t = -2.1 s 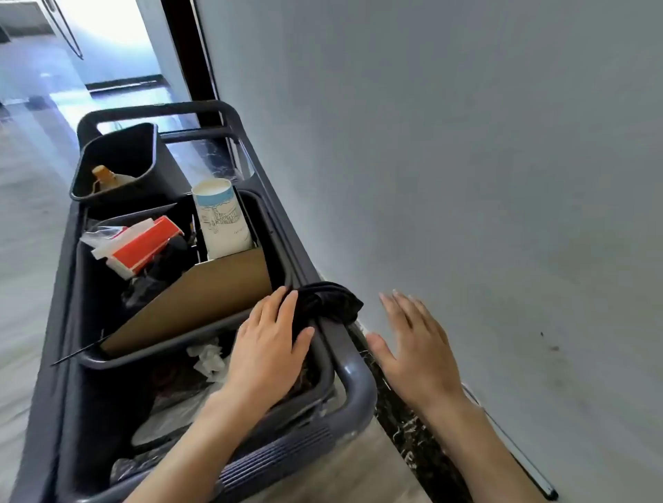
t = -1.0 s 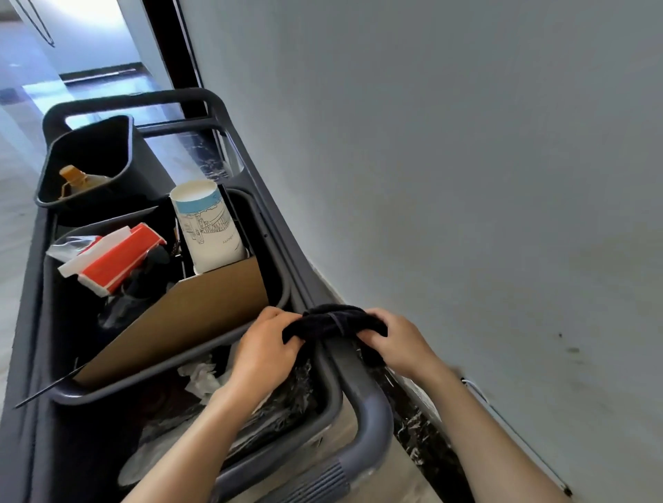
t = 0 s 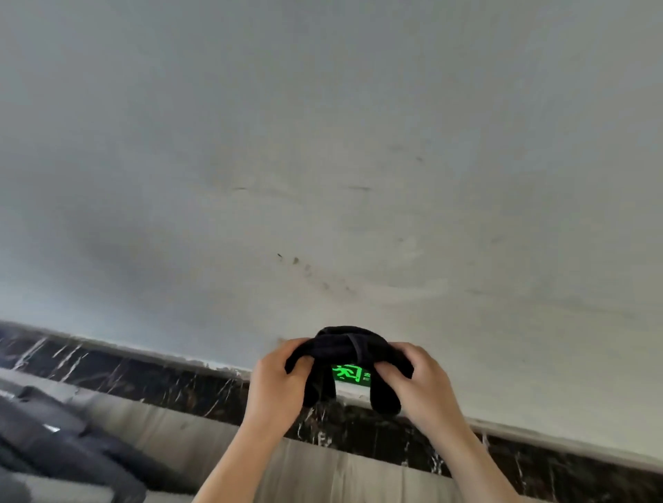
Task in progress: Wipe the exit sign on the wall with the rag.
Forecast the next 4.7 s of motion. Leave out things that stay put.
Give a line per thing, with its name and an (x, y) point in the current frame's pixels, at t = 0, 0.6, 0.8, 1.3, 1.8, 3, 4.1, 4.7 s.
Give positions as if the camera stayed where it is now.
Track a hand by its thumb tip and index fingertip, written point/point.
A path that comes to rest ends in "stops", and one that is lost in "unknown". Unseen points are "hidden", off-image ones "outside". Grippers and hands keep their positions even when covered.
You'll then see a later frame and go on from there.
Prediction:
black rag: (349, 349) (350, 402) (349, 408) (349, 403) (357, 400) (314, 356) (361, 367) (374, 371)
left hand: (306, 357)/(323, 346) (341, 396)/(341, 392) (333, 403)/(344, 398) (321, 374)/(327, 363) (342, 314)/(353, 296) (343, 302)/(353, 286) stops
right hand: (376, 363)/(375, 354) (358, 400)/(358, 385) (352, 404)/(352, 392) (353, 406)/(357, 394) (357, 403)/(362, 389) (310, 373)/(304, 353) (358, 383)/(354, 362) (375, 387)/(370, 368)

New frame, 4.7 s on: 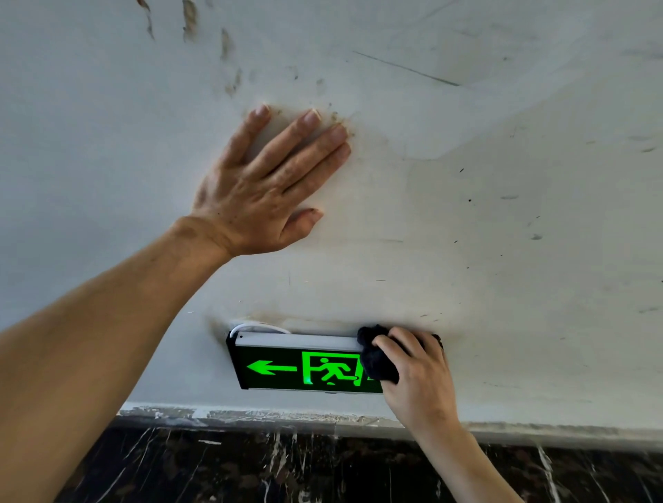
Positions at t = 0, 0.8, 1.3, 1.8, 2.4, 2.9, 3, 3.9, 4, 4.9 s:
black rag: (386, 351) (450, 419) (419, 351) (449, 390) (440, 372) (430, 393) (425, 398) (392, 415) (389, 415) (281, 417)
right hand: (394, 380)/(379, 346) (445, 424)/(456, 396) (416, 391)/(416, 346) (445, 393)/(441, 375) (434, 363)/(448, 341) (429, 382)/(437, 365) (426, 387)/(435, 372) (391, 416)/(391, 395) (384, 421)/(385, 394) (281, 415)/(290, 396)

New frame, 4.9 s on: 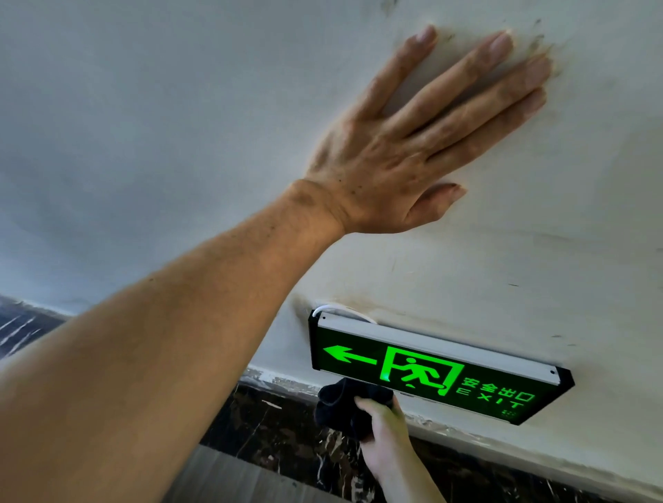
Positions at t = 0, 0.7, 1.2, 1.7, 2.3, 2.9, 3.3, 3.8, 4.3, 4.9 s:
black rag: (348, 407) (303, 420) (452, 458) (540, 424) (485, 401) (371, 372) (324, 362) (320, 371) (344, 382) (437, 407)
right hand: (349, 405)/(359, 387) (299, 430)/(303, 398) (455, 438)/(486, 418) (536, 414)/(583, 411) (475, 392)/(503, 378) (358, 363)/(368, 353) (315, 356)/(320, 338) (311, 366)/(311, 354) (338, 380)/(337, 370) (427, 402)/(432, 388)

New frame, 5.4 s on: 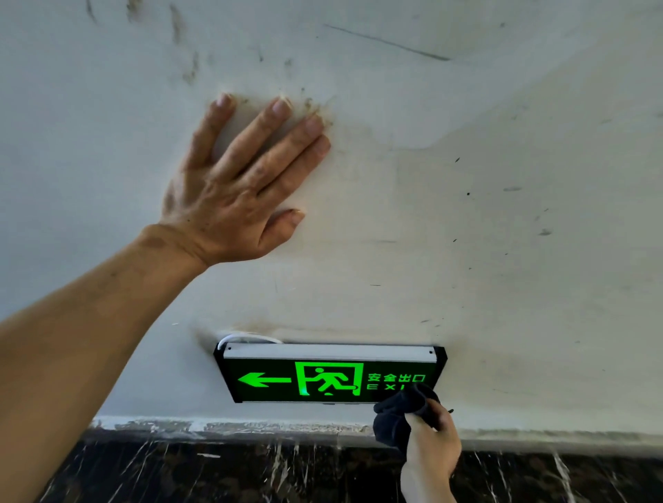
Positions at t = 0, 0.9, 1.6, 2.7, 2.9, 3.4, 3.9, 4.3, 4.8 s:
black rag: (404, 416) (373, 415) (344, 476) (192, 380) (155, 352) (213, 352) (212, 368) (222, 393) (272, 445)
left hand: (298, 192)/(312, 120) (302, 219)/(312, 129) (328, 460)/(338, 400) (192, 387)/(168, 365) (176, 358)/(126, 322) (218, 379)/(207, 337) (222, 388)/(202, 353) (228, 415)/(221, 382) (266, 467)/(268, 449)
right hand: (403, 413)/(414, 397) (380, 412)/(385, 378) (353, 449)/(340, 413) (305, 217)/(300, 155) stops

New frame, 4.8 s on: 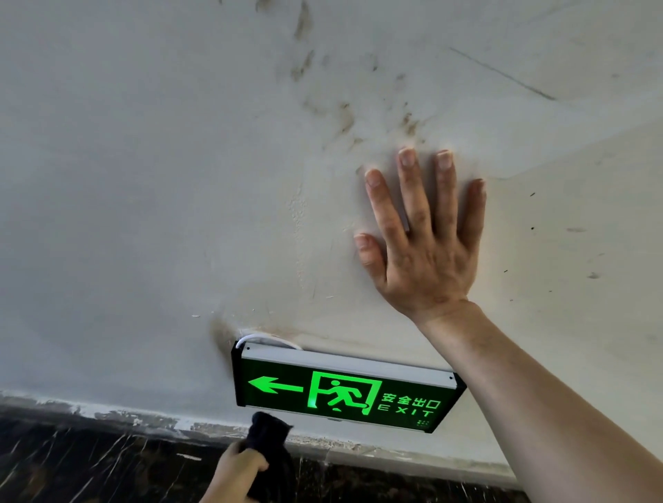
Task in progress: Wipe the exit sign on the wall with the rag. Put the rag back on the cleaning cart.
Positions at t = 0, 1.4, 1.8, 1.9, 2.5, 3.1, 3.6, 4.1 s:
black rag: (269, 454) outside hidden hidden hidden hidden hidden hidden
left hand: (262, 478)/(263, 458) (360, 432)/(365, 386) unknown
right hand: (363, 228)/(381, 164) (452, 473)/(442, 416) unknown

